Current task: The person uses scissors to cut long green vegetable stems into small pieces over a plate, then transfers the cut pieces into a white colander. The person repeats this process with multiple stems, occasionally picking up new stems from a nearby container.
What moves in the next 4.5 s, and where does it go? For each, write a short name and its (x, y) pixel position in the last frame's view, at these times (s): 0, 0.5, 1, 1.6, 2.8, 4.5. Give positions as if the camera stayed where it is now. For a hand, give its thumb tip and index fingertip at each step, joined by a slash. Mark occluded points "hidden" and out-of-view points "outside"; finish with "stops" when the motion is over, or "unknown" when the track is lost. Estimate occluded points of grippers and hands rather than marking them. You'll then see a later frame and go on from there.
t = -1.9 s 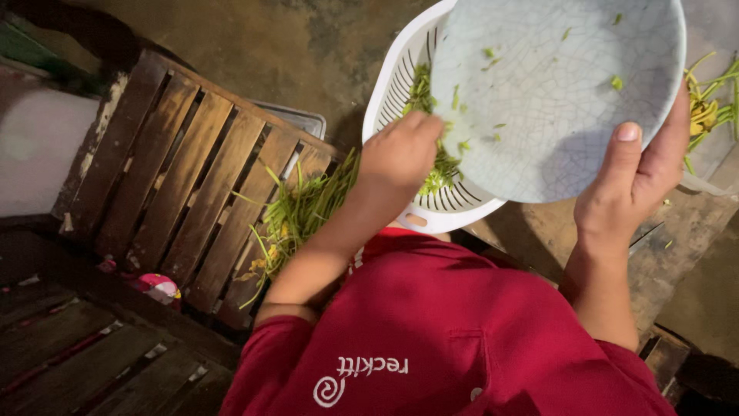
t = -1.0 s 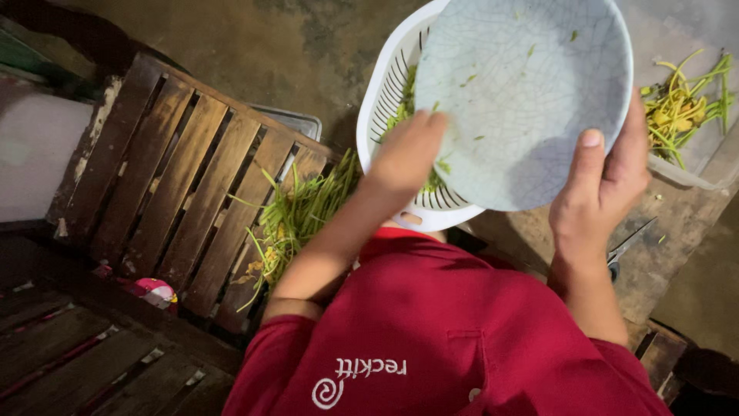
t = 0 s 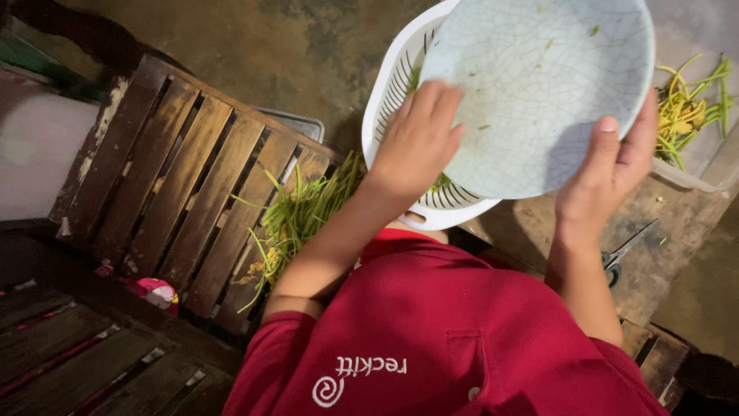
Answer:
pale blue ceramic plate: (536, 88) (560, 82) (556, 87) (611, 92) (565, 211) (569, 206)
clump of yellow leaves and stem scraps: (681, 113) (681, 113) (681, 113) (681, 113) (681, 113) (698, 84)
left hand: (456, 138)/(454, 110) (422, 136)/(428, 123) (426, 130)/(431, 121) (411, 129)/(414, 111) (516, 235)/(535, 199) (540, 210)/(545, 183)
right hand: (608, 118)/(632, 82) (627, 122)/(656, 87) (622, 128)/(654, 88) (690, 150)/(738, 118) (628, 253)/(629, 237) (723, 64)/(738, 66)

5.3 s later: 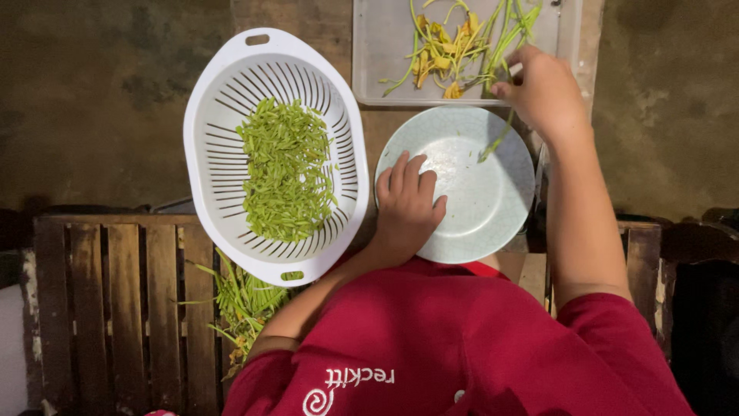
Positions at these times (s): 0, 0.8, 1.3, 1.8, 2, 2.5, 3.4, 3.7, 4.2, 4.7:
black-handled scissors: (539, 185) (539, 185) (539, 185) (539, 185) (539, 185) (539, 185) (539, 185) (539, 185) (548, 212) (476, 233)
small bunch of green stems: (506, 49) (503, 52) (504, 52) (509, 47) (502, 66) stops
single long green stem: hidden hidden hidden hidden (544, 18) (544, 33) (441, 202) (431, 213) (432, 219) (439, 221)
left hand: (442, 201)/(431, 178) (437, 166)/(441, 135) (442, 162)/(441, 117) (444, 165)/(441, 117) (443, 168)/(440, 123) (445, 192)/(446, 157) (440, 199)/(451, 195) (431, 218)/(437, 207) (431, 223)/(437, 209) (437, 219)/(444, 216)
right hand: (497, 89)/(512, 67) (533, 11)/outside (491, 76)/(508, 56) (512, 60)/(524, 45) (551, 30)/(559, 14) (555, 34)/(562, 29) (511, 220)/(516, 214) (537, 233)/(544, 221) (556, 229)/(571, 221) (478, 248)/(465, 250)

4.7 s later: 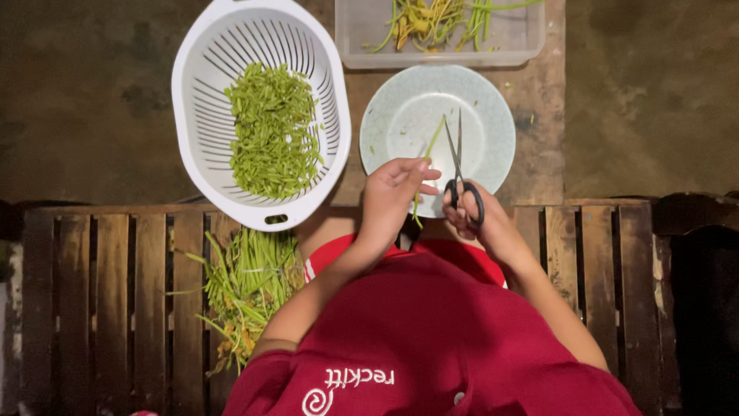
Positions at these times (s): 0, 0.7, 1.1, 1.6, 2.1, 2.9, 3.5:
black-handled scissors: (458, 171) (454, 170) (448, 171) (453, 173) (475, 138) (444, 170) (448, 177)
single long green stem: (424, 170) (427, 176) (425, 175) (421, 179) (439, 181) (419, 168) (419, 168)
left hand: (421, 166)/(429, 167) (431, 166)/(437, 167) (429, 162)/(435, 163) (425, 159)/(431, 161) (435, 189)/(436, 183) (418, 162)/(420, 157) (418, 161)/(420, 157)
right hand: (464, 194)/(452, 201) (459, 190)/(449, 200) (456, 194)/(448, 204) (453, 196)/(451, 203) (450, 155)/(451, 162) (451, 188)/(441, 206) (457, 196)/(438, 210)

